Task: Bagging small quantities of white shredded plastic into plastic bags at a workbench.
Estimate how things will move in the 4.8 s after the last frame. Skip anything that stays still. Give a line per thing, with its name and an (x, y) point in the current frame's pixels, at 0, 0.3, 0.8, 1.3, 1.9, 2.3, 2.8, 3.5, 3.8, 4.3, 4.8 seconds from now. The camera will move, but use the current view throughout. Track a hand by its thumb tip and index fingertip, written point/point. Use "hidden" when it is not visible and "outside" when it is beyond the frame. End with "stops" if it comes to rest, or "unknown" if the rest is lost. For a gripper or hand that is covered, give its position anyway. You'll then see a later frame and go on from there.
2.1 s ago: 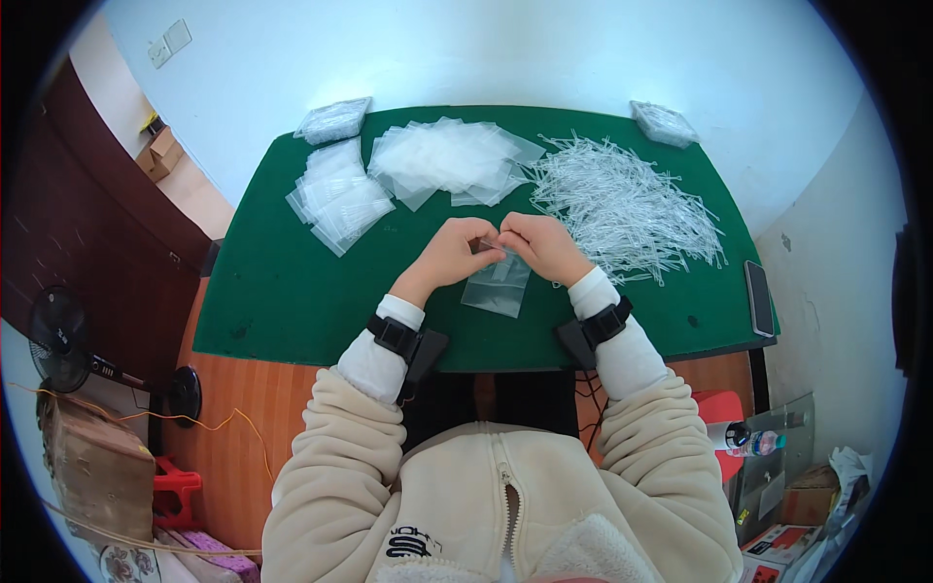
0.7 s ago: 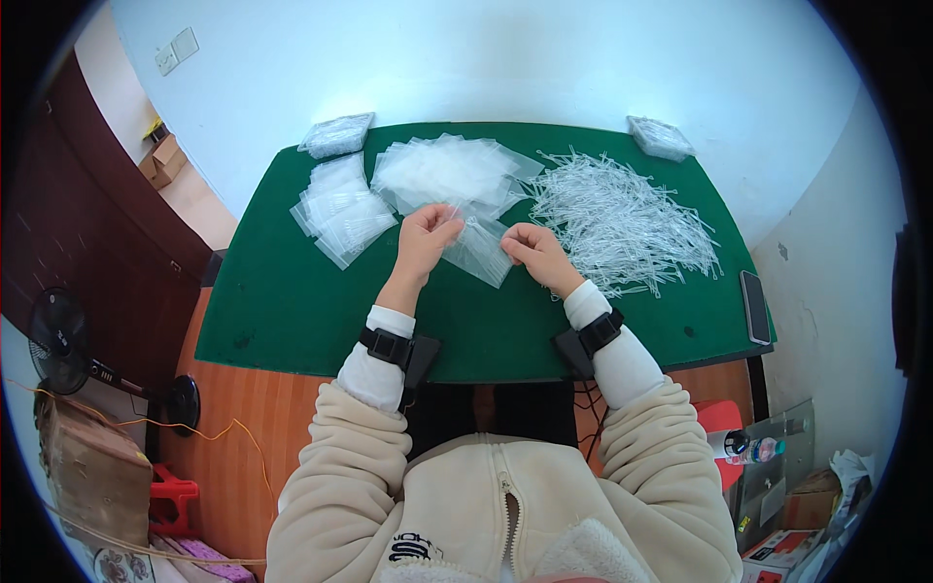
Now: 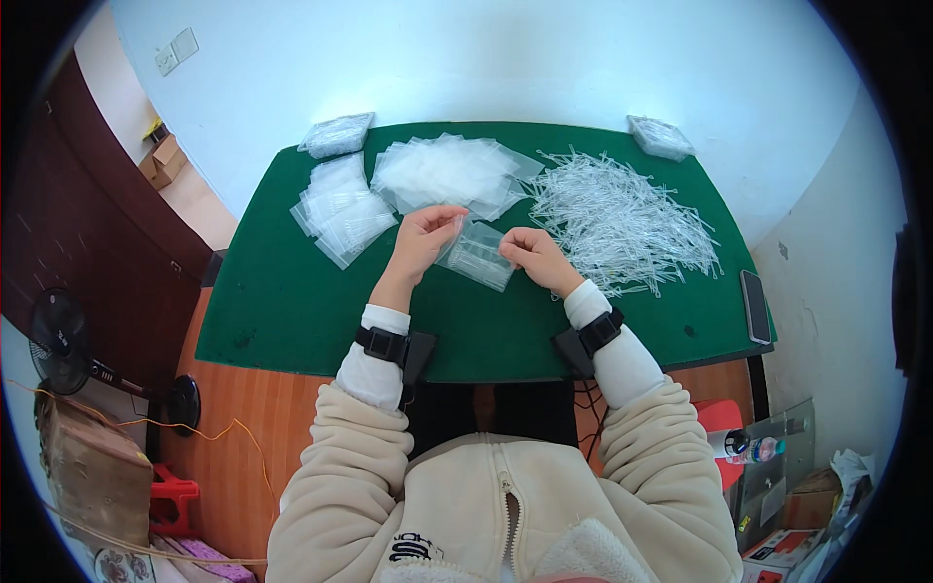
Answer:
small clear zip bag of plastic strips: (478, 254) (478, 251) (486, 241) (473, 216) (504, 247) (484, 267) (487, 259) (488, 266) (500, 298) (509, 269) (513, 291)
left hand: (458, 217)/(465, 212) (456, 214)/(464, 218) (459, 216)/(462, 223) (445, 207)/(449, 210) (490, 239)/(500, 218) (440, 205)/(446, 198) (473, 230)/(471, 238) (470, 229)/(471, 238) (497, 255)/(495, 262) (482, 243)/(480, 248) (490, 257)/(487, 253)
right hand: (501, 248)/(503, 255) (502, 248)/(504, 255) (516, 227)/(518, 240) (548, 205)/(543, 225) (500, 253)/(498, 226) (494, 266)/(486, 263) (498, 246)/(501, 259) (527, 217)/(526, 232) (501, 245)/(502, 252) (517, 228)/(519, 232) (500, 256)/(502, 252)

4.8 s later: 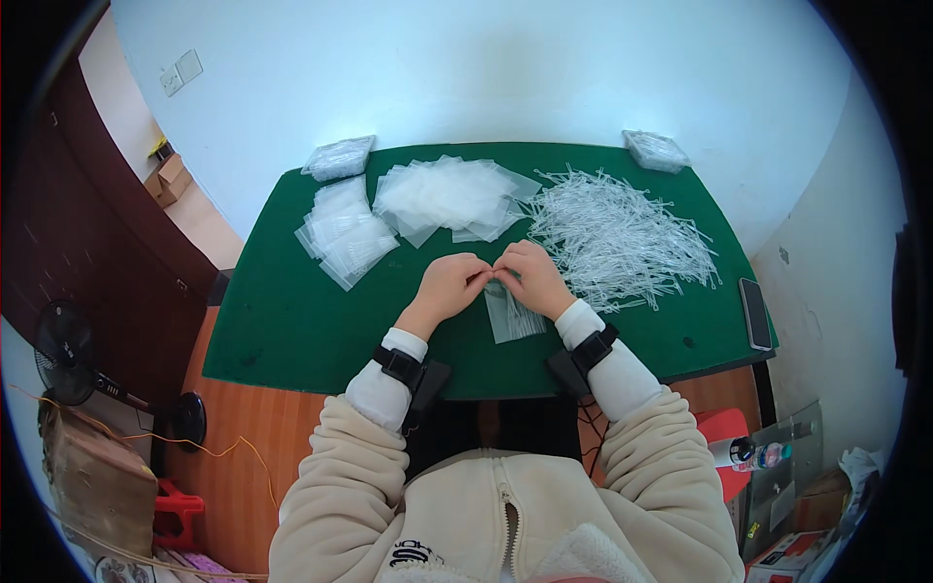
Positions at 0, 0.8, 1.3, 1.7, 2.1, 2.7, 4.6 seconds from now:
right hand: (499, 275)/(502, 271) (500, 273)/(503, 272) (515, 262)/(519, 259) (502, 277)/(504, 274) (517, 264)/(521, 264) (513, 269)/(517, 268) (497, 278)/(501, 278)

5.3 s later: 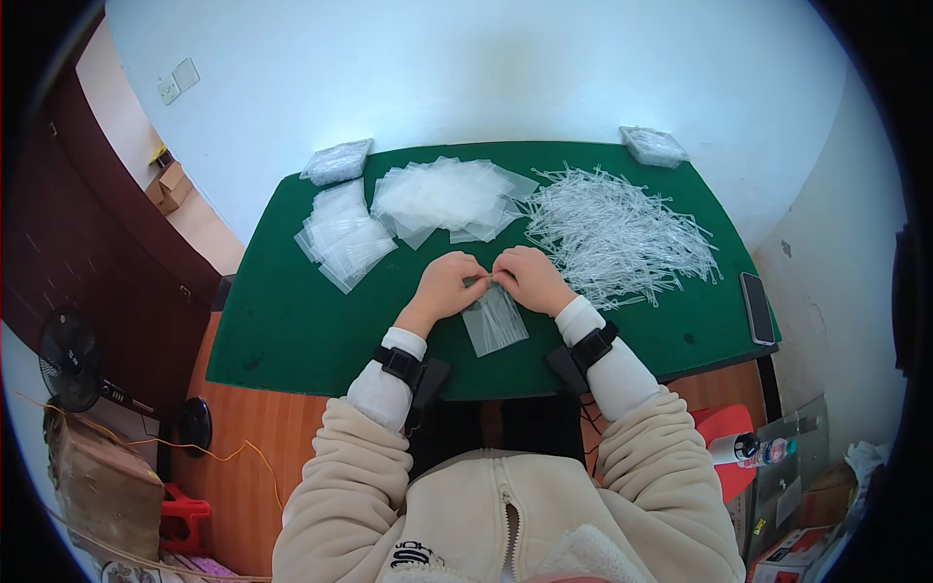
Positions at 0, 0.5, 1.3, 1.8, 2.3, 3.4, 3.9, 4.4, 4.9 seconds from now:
small clear zip bag of plastic strips: (493, 318) (505, 317) (502, 286) (514, 291) (475, 270) (394, 248) (380, 262) stops
left hand: (486, 282)/(483, 280) (488, 283)/(483, 280) (469, 261)/(472, 260) (488, 272)/(491, 265) (457, 246)/(454, 251) (379, 252)/(375, 258) (354, 262)/(334, 252) (341, 282)/(322, 268) (345, 286)/(326, 269)
right hand: (500, 276)/(503, 274) (499, 280)/(502, 279) (511, 257)/(505, 253) (500, 264)/(492, 262) (508, 261)/(513, 265) (533, 242)/(544, 224) (533, 248)/(551, 220) (539, 247)/(555, 217) (557, 237)/(564, 215)

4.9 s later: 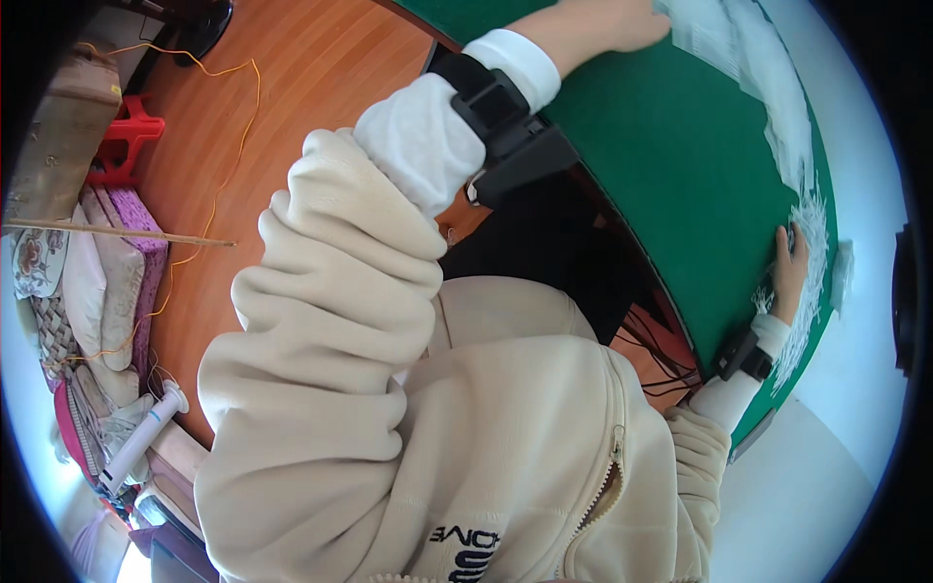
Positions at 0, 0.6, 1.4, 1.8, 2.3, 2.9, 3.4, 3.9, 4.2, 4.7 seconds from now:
left hand: (662, 17)/outside (690, 86)/(697, 61) (426, 230)/(400, 225) (340, 270)/(331, 264) (545, 150)/(542, 147) (593, 258)/(591, 262) (610, 294)/(615, 297) (807, 520)/(814, 506) unknown
right hand: (780, 230)/(793, 224) (783, 233)/(793, 226) (770, 214)/(787, 213) (764, 209)/(783, 207) (761, 208)/(778, 204) (759, 207)/(777, 204) (762, 209)/(778, 207) (763, 205)/(779, 202) (761, 202)/(777, 198) (761, 197)/(778, 190)

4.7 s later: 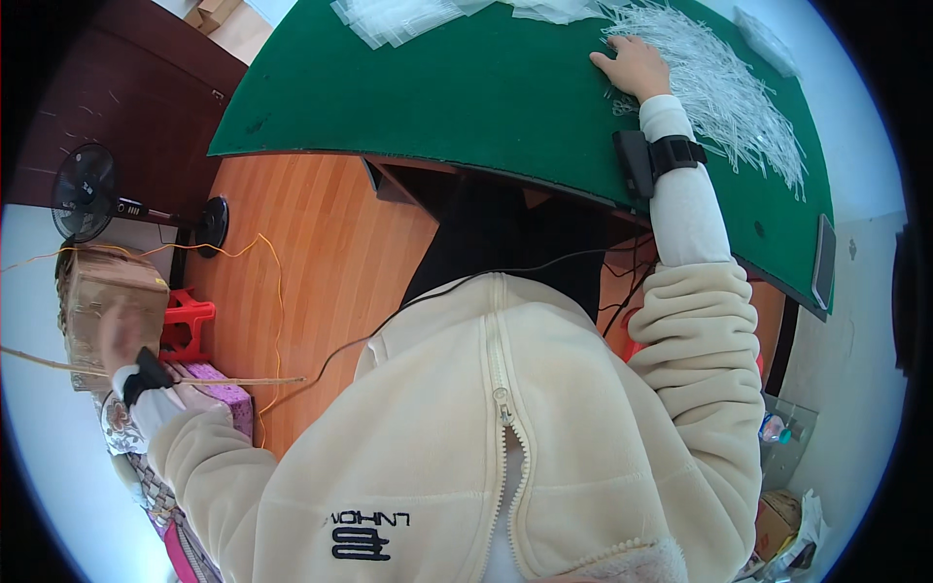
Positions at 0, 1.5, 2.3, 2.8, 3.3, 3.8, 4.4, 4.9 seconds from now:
thin translucent plastic strip: hidden hidden (606, 54) (603, 46) (560, 47) (562, 22) (557, 32) (558, 35)
left hand: (110, 309)/(118, 309) (466, 82)/(456, 45) (463, 77)/(452, 54) (447, 69)/(442, 54) (572, 36)/(574, 65) (562, 32)/(569, 46) (554, 41)/(567, 40) (556, 43)/(569, 43)
right hand: (595, 54)/(611, 36) (599, 59)/(613, 44) (609, 62)/(614, 57) (609, 41)/(610, 40) (564, 59)/(565, 56) (574, 18)/(568, 15) unknown

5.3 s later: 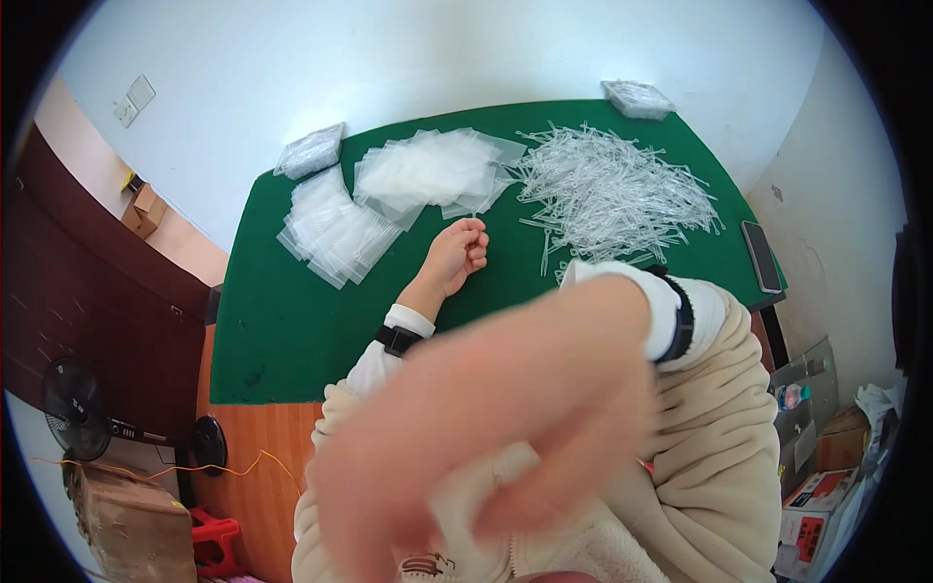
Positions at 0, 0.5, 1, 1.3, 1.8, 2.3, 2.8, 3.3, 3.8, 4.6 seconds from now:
thin translucent plastic strip: (474, 220) (448, 211) (452, 213) (437, 204) hidden hidden hidden hidden hidden hidden
thin translucent plastic strip: (545, 252) (545, 252) (525, 224) (476, 250) (493, 240) hidden hidden hidden hidden hidden
thin translucent plastic strip: hidden hidden hidden hidden hidden hidden hidden (538, 215) (527, 200) (489, 239)
left hand: (471, 231)/(478, 226) (453, 218)/(468, 215) (458, 217)/(472, 214) (445, 211)/(460, 207) (492, 246)/(507, 252) (461, 219)/(481, 228) stops
right hand: (459, 499)/(390, 511) (544, 255)/(526, 237) (549, 224)/(549, 217) (510, 244)/(508, 240) (502, 243)/(499, 233) (531, 223)/(535, 216) (549, 215)/(552, 216) (547, 215)/(549, 217) (532, 208)/(533, 206) (506, 236)/(504, 236)

